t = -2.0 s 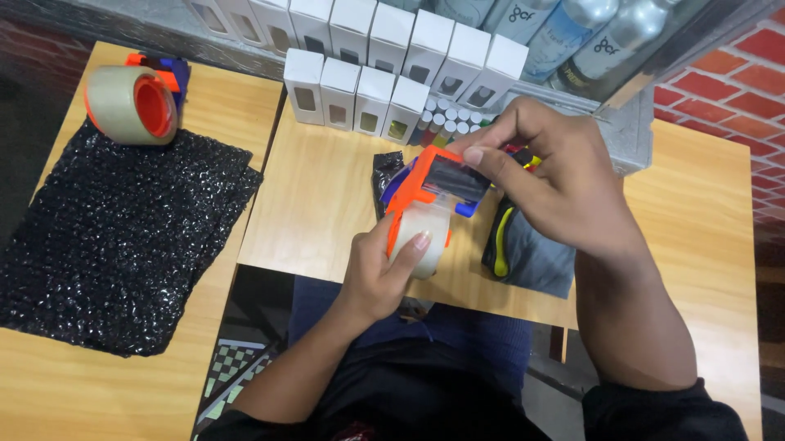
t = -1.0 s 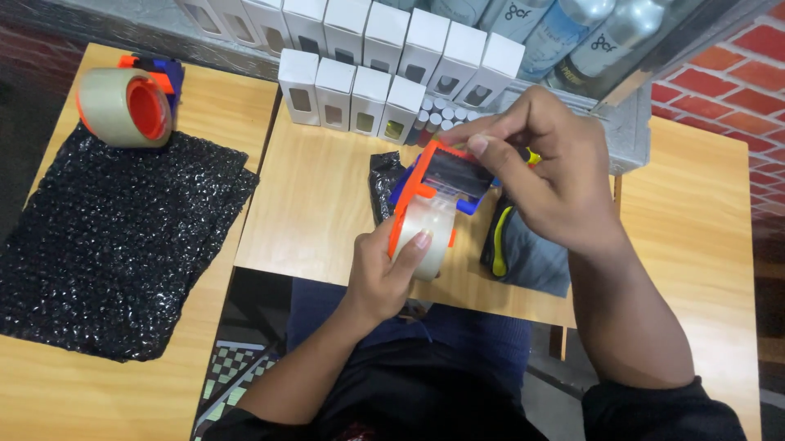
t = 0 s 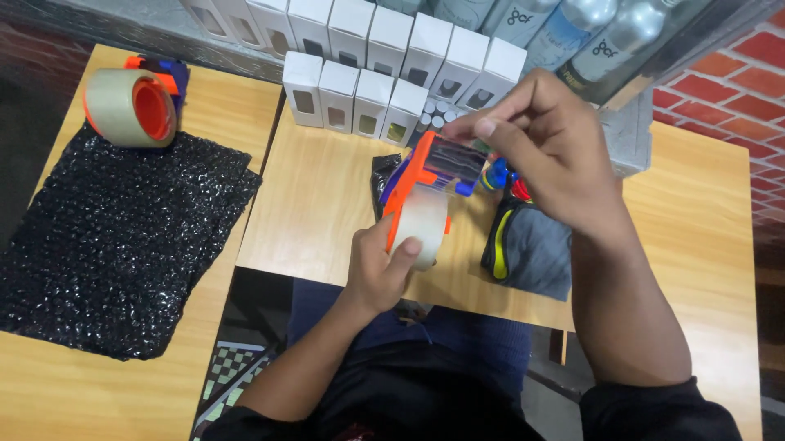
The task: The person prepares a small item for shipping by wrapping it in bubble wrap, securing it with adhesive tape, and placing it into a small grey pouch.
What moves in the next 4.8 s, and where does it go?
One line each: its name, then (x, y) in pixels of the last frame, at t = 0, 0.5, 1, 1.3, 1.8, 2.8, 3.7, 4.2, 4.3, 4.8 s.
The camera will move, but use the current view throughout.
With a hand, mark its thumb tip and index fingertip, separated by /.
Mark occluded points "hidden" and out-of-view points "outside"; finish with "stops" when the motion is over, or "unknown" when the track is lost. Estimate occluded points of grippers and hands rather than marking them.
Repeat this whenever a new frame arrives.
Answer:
orange and blue dispenser with clear tape: (427, 200) (438, 202) (433, 203) (428, 209) (419, 210) (409, 205) (320, 156) (326, 162) (328, 165) (278, 135)
strip of clear tape: (471, 135) (480, 122) (479, 129) (475, 142) (457, 148) (492, 117) (386, 67) (391, 87) (392, 87) (398, 89)
left hand: (412, 241)/(411, 253) (417, 234)/(399, 261) (411, 234)/(397, 261) (412, 244)/(411, 256) (399, 248)/(405, 256) (380, 230)/(385, 260) (297, 178)/(320, 165) (286, 173)/(309, 194) (306, 181)/(325, 154) (265, 159)/(272, 134)
right hand: (484, 121)/(489, 127) (501, 81)/(510, 93) (481, 103)/(470, 112) (466, 120)/(463, 139) (443, 135)/(447, 153) (525, 89)/(448, 116) (398, 46)/(349, 77) (407, 63)/(357, 92) (409, 63)/(360, 93) (417, 69)/(370, 87)

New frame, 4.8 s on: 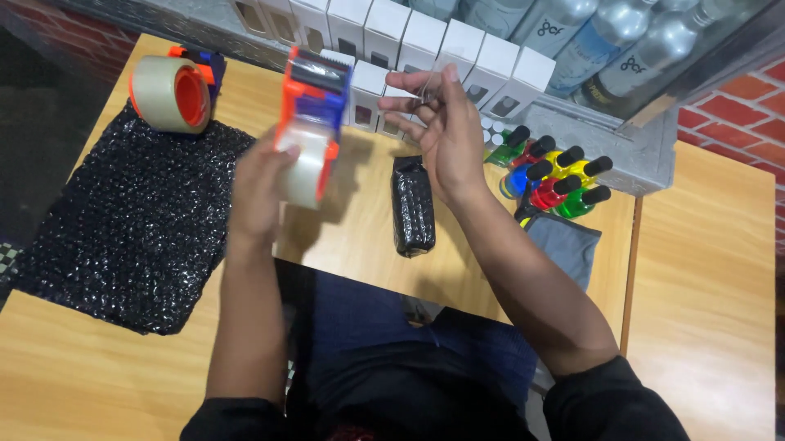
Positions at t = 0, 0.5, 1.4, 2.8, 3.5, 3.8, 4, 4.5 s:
orange and blue dispenser with clear tape: (309, 127) (260, 105) (257, 109) (261, 103) stops
black bubble-wrapped package: (413, 206) (413, 206) (413, 206) (430, 181) (425, 190) (424, 190) (422, 191) (414, 195)
strip of clear tape: (430, 89) (420, 105) (430, 105) (498, 198) (505, 212) (468, 228) (457, 232) (453, 233)
left hand: (296, 149)/(304, 126) (248, 93)/(254, 105) (244, 77)/(226, 107) (434, 204)/(405, 146) (435, 212)/(426, 190) (434, 215)/(426, 195) (425, 212)/(419, 193) (407, 199)/(395, 160)
right hand: (451, 70)/(403, 86) (437, 86)/(394, 101) (451, 84)/(402, 102) (510, 183)/(477, 161) (534, 203)/(490, 163) (500, 229)/(463, 167) (482, 230)/(456, 170) (477, 227)/(451, 169)

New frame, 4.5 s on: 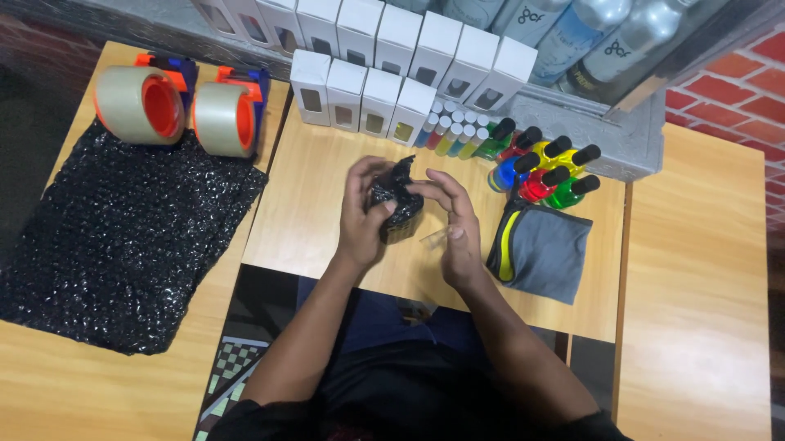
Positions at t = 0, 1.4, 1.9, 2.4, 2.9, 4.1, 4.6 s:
black bubble-wrapped package: (395, 200) (395, 203) (408, 207) (406, 204) (409, 207) (407, 219) (412, 219)
strip of clear tape: (438, 236) (438, 226) (448, 187) (427, 216) (439, 219) (431, 224) (431, 220)
left hand: (390, 202)/(376, 163) (410, 212)/(395, 185) (423, 223)/(418, 198) (418, 222)/(415, 196) (420, 228)/(417, 204) (424, 242)/(400, 191) (424, 241)/(408, 181)
right hand: (461, 230)/(432, 170) (463, 216)/(433, 160) (465, 196)/(462, 180) (439, 238)/(439, 223) (475, 228)/(471, 226) (426, 242)/(428, 217) (432, 286)/(426, 194)

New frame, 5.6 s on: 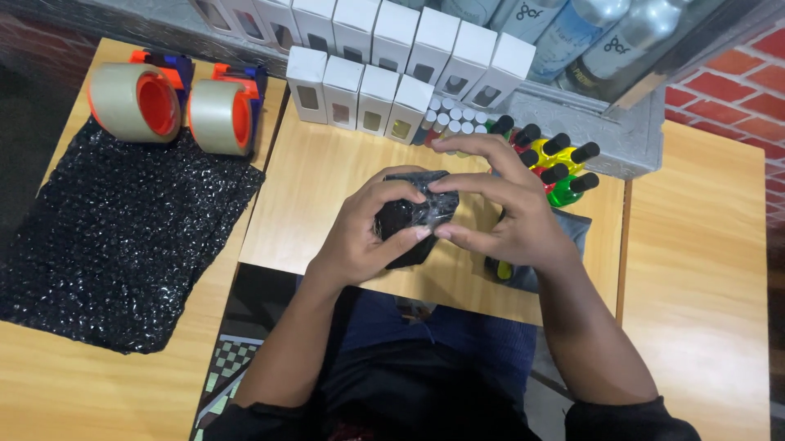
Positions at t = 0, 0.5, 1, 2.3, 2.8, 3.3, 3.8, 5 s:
black bubble-wrapped package: (416, 217) (429, 208) (439, 212) (438, 196) (401, 151) (460, 183) (456, 178) (467, 176)
left hand: (424, 229)/(424, 197) (440, 224)/(436, 187) (447, 235)/(436, 161) (452, 223)/(434, 133) (347, 135)/(342, 105) (340, 132)/(395, 131) (372, 176)/(400, 149) (436, 199)/(427, 161)
right hand: (430, 230)/(429, 187) (446, 206)/(438, 167) (437, 208)/(440, 142) (444, 207)/(425, 167) (418, 236)/(463, 129) (465, 214)/(500, 154) (484, 188)/(495, 147) (481, 177)/(491, 129)

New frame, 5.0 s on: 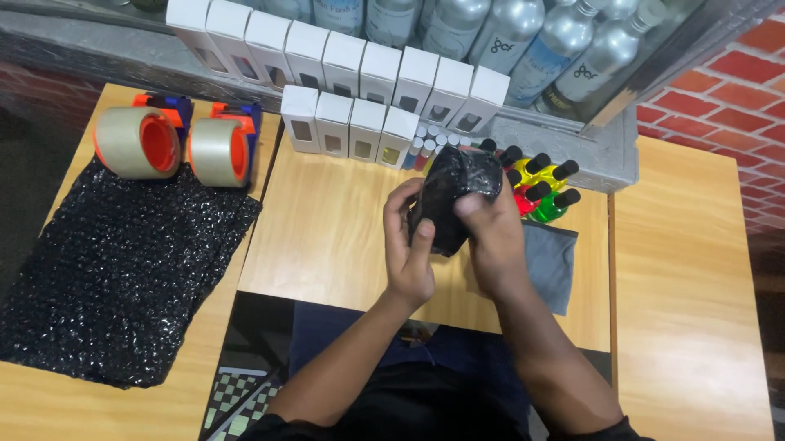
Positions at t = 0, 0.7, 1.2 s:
black bubble-wrapped package: (454, 198) (373, 203) (310, 180)
left hand: (425, 222)/(415, 187) (373, 224)/(354, 176) (306, 181)/(283, 155)
right hand: (467, 199)/(474, 154) (369, 212)/(396, 164) (308, 198)/(328, 161)

